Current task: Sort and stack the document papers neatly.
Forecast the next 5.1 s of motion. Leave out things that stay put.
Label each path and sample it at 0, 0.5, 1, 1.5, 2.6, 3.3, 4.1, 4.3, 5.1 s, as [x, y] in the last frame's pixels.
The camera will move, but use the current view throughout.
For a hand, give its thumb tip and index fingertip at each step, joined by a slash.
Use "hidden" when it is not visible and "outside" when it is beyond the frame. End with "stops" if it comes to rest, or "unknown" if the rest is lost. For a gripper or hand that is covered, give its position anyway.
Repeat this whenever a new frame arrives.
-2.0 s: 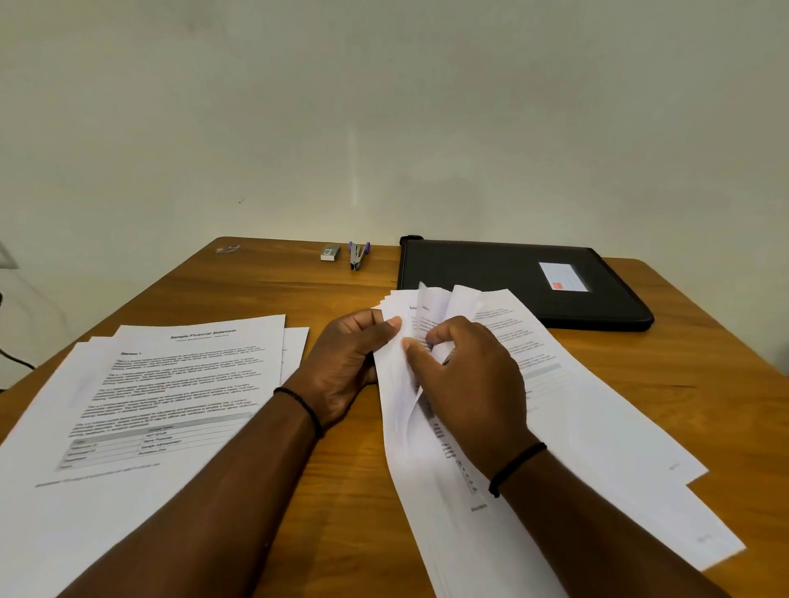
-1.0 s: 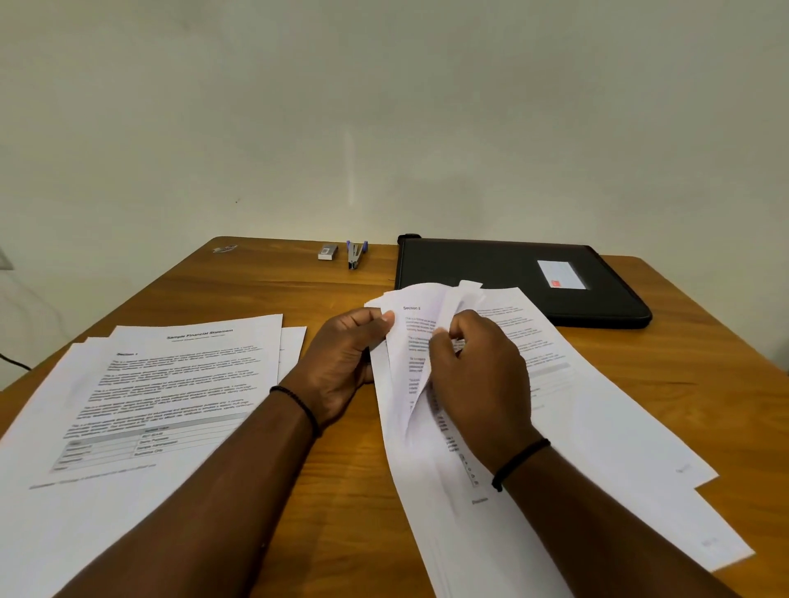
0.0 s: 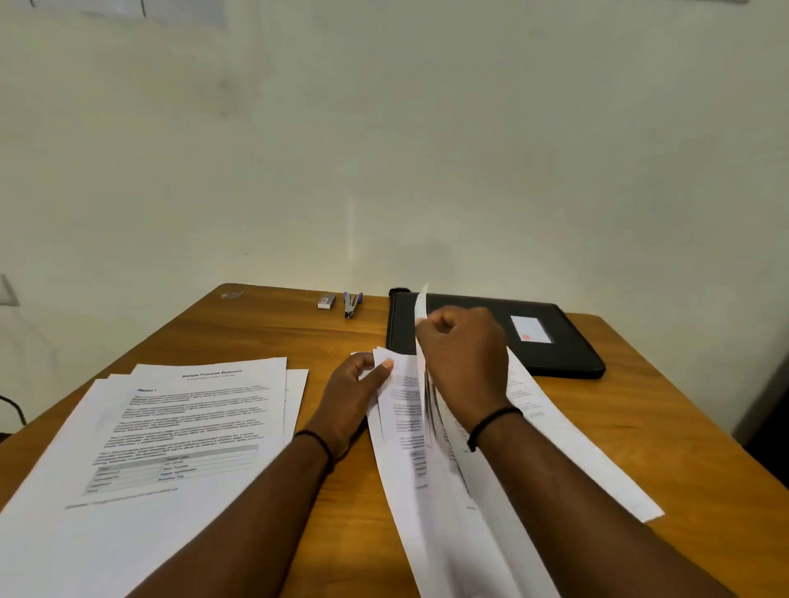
financial statement paper stack: [154, 475] [154, 475] [154, 475] [177, 459] [210, 381] [220, 323] [225, 375] [226, 375] [219, 373]
single printed sheet: [413, 450] [331, 396] [276, 451] [308, 500] [373, 433] [375, 353] hidden hidden hidden
left hand: [388, 358]/[390, 361] [288, 305]/[305, 291] [159, 369]/[204, 374] [155, 465]/[91, 444] [134, 420]/[157, 360] [154, 377]/[146, 305] [157, 362]/[169, 324] [150, 363]/[168, 325] [132, 321]/[161, 307]
right hand: [422, 317]/[421, 342] [302, 276]/[276, 299] [326, 424]/[325, 396] [353, 471]/[361, 449] [335, 386]/[322, 414] [319, 344]/[340, 305] [275, 375]/[296, 350] [270, 348]/[291, 319] [265, 328]/[283, 300]

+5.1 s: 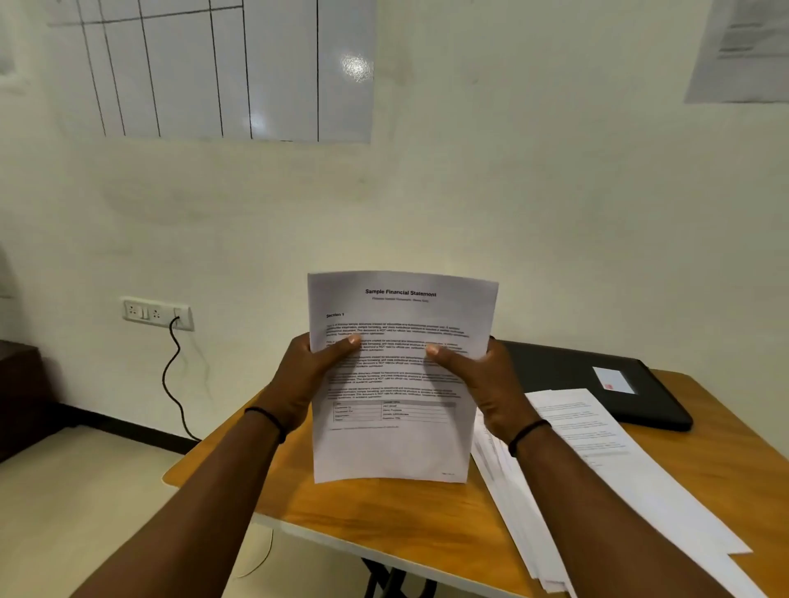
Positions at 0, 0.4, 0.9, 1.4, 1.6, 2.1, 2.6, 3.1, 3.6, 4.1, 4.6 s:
financial statement paper stack: [397, 376] [388, 381] [350, 436] [341, 437] [334, 430] stops
thick stack of printed pages: [592, 481] [592, 481] [592, 481] [592, 481] [592, 481] [595, 497] [591, 496] [591, 495] [576, 398] [572, 384] [570, 413]
left hand: [362, 339]/[361, 334] [351, 369]/[353, 364] [318, 413]/[312, 417] [319, 405]/[297, 390] [426, 416]/[418, 432] [505, 429]/[493, 436] [527, 443]/[516, 428] [541, 451]/[527, 423] [553, 372]/[540, 339] [556, 376]/[534, 347] [525, 354]/[524, 348]
right hand: [431, 349]/[438, 333] [417, 391]/[427, 372] [397, 440]/[412, 424] [423, 425]/[423, 436] [507, 421]/[507, 431] [559, 445]/[557, 457] [561, 436]/[555, 449] [551, 434]/[544, 436] [635, 364]/[639, 343] [619, 391]/[624, 368] [626, 402]/[624, 378]

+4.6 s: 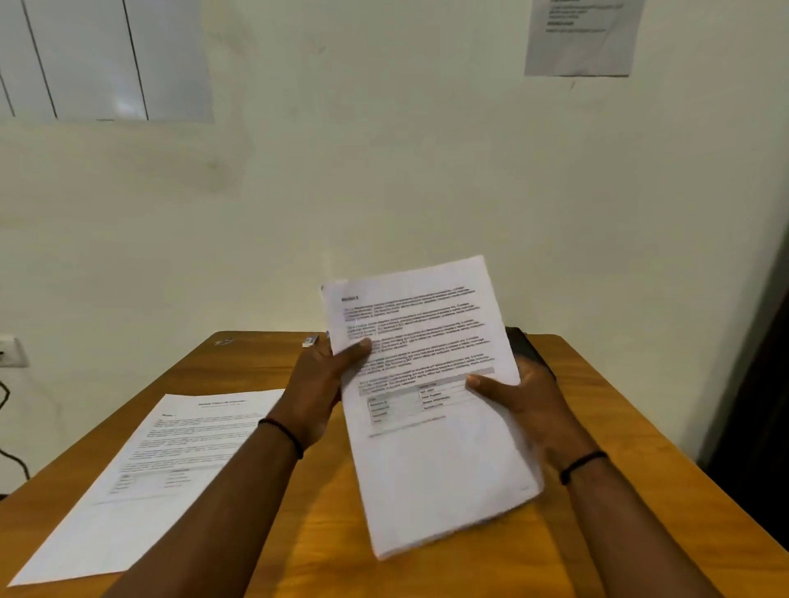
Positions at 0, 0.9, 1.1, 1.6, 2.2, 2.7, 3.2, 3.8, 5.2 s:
thick stack of printed pages: [429, 401] [437, 479] [438, 479] [439, 480] [444, 476] [445, 474] [450, 475] [444, 476] [442, 473]
left hand: [370, 347]/[374, 340] [341, 393]/[355, 399] [342, 392]/[357, 402] [348, 415]/[357, 406] [354, 412]/[359, 396] [343, 392]/[357, 396] [352, 398]/[360, 380] [357, 407]/[362, 403] [363, 404]/[353, 374]
right hand: [471, 383]/[471, 357] [334, 431]/[366, 422] [340, 426]/[362, 419] [362, 408]/[372, 420] [383, 401]/[382, 401] [378, 407]/[389, 419] [377, 410]/[382, 388] [376, 401]/[376, 419] [373, 402]/[383, 415]

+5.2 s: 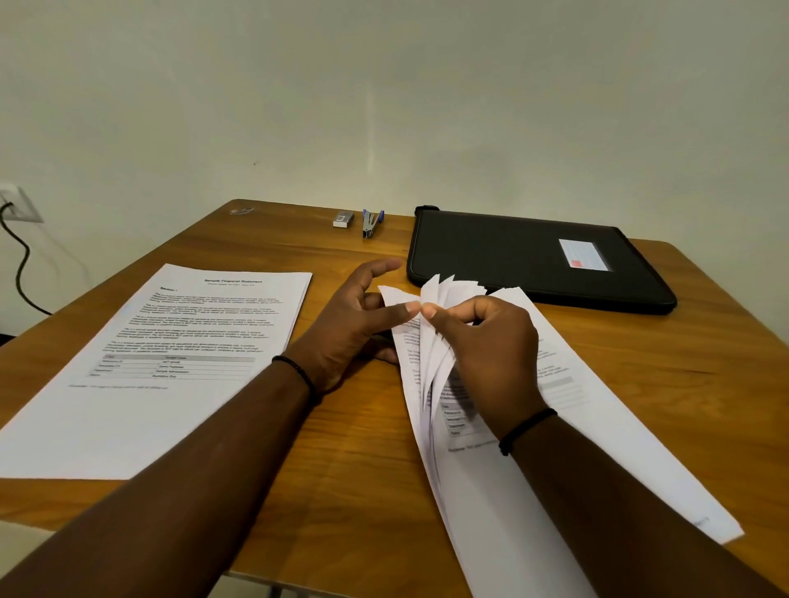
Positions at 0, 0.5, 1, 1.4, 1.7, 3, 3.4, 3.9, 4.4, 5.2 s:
thick stack of printed pages: [535, 419] [533, 421] [537, 419] [537, 418] [538, 419] hidden hidden [488, 492] [493, 492] [497, 510]
thin bundle of printed pages: hidden hidden [414, 352] [415, 351] [415, 350] [236, 183] [411, 224] [627, 485] [638, 492] [670, 472]
left hand: [415, 303]/[403, 261] [416, 289]/[422, 319] [406, 324]/[392, 271] [417, 314]/[417, 315] [416, 317]/[394, 288] [132, 100]/[168, 155] [213, 75]/[243, 70] [408, 358]/[403, 373] [435, 335]/[423, 350] [435, 323]/[449, 338]
right hand: [429, 302]/[442, 321] [436, 292]/[442, 319] [433, 305]/[459, 276] [439, 299]/[464, 278] [438, 301]/[470, 268] [377, 247]/[426, 214] [553, 137]/[555, 127] [644, 413]/[639, 395] [644, 407]/[642, 391] [690, 385]/[684, 366]

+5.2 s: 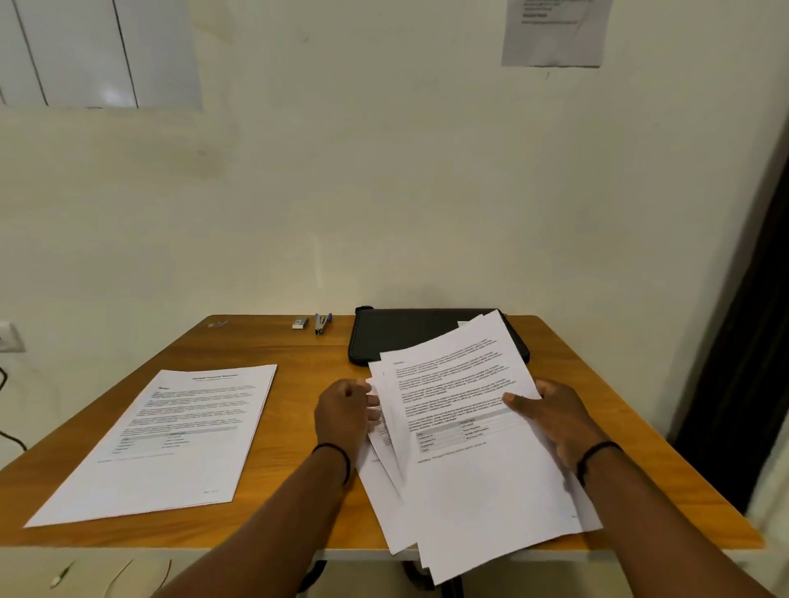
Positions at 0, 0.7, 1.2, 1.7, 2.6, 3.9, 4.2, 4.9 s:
thick stack of printed pages: [388, 475] [393, 475] [378, 479] [378, 479] [417, 469] [324, 387] [339, 408] [358, 426]
thin bundle of printed pages: [475, 438] [484, 453] [463, 419] [432, 409] [495, 398] [533, 440] stops
left hand: [359, 383]/[369, 392] [367, 403]/[360, 414] [360, 360]/[368, 357] [338, 318]/[370, 321] [361, 406]/[343, 416] [272, 361]/[274, 352] [282, 374]/[291, 362] [294, 355]/[318, 354]
right hand: [503, 398]/[502, 388] [517, 414]/[516, 405] [497, 382]/[494, 370] [458, 360]/[475, 336] [533, 393]/[533, 381] [383, 349]/[397, 356] [385, 362]/[393, 360] [299, 368]/[336, 357]

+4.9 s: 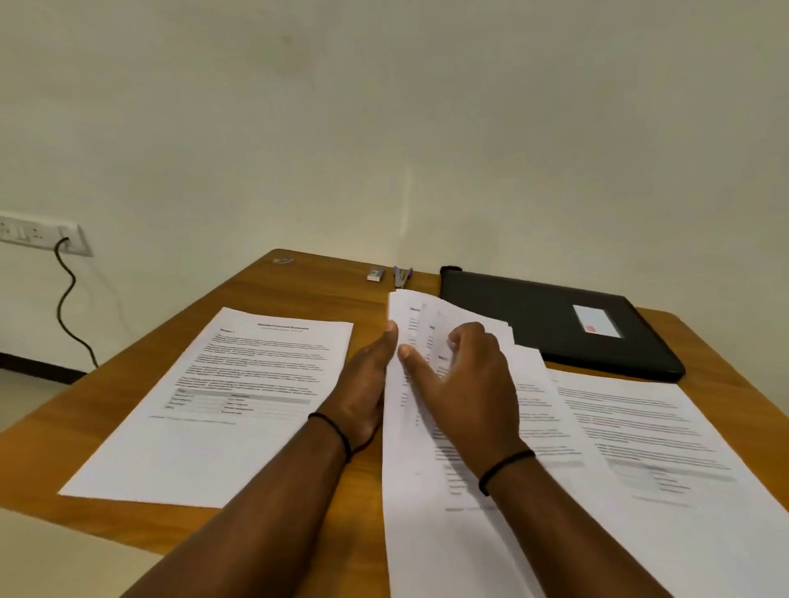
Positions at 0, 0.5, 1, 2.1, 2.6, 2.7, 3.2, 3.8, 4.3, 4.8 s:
thick stack of printed pages: [487, 450] [499, 452] [500, 454] [504, 454] stops
left hand: [394, 324]/[421, 327] [418, 336]/[431, 338] [437, 359]/[425, 323] [423, 341]/[426, 338] [422, 347]/[419, 330] [420, 346]/[420, 333] [416, 345]/[417, 330] [423, 357]/[418, 330] [419, 335]/[426, 332] [430, 354]/[411, 359]
right hand: [405, 347]/[450, 338] [460, 352]/[468, 329] [437, 344]/[450, 350] [432, 342]/[442, 344] [446, 346]/[445, 360] [444, 348]/[442, 357] [442, 344]/[456, 346] [455, 346]/[454, 351] [435, 348]/[453, 353] [448, 353]/[458, 363]

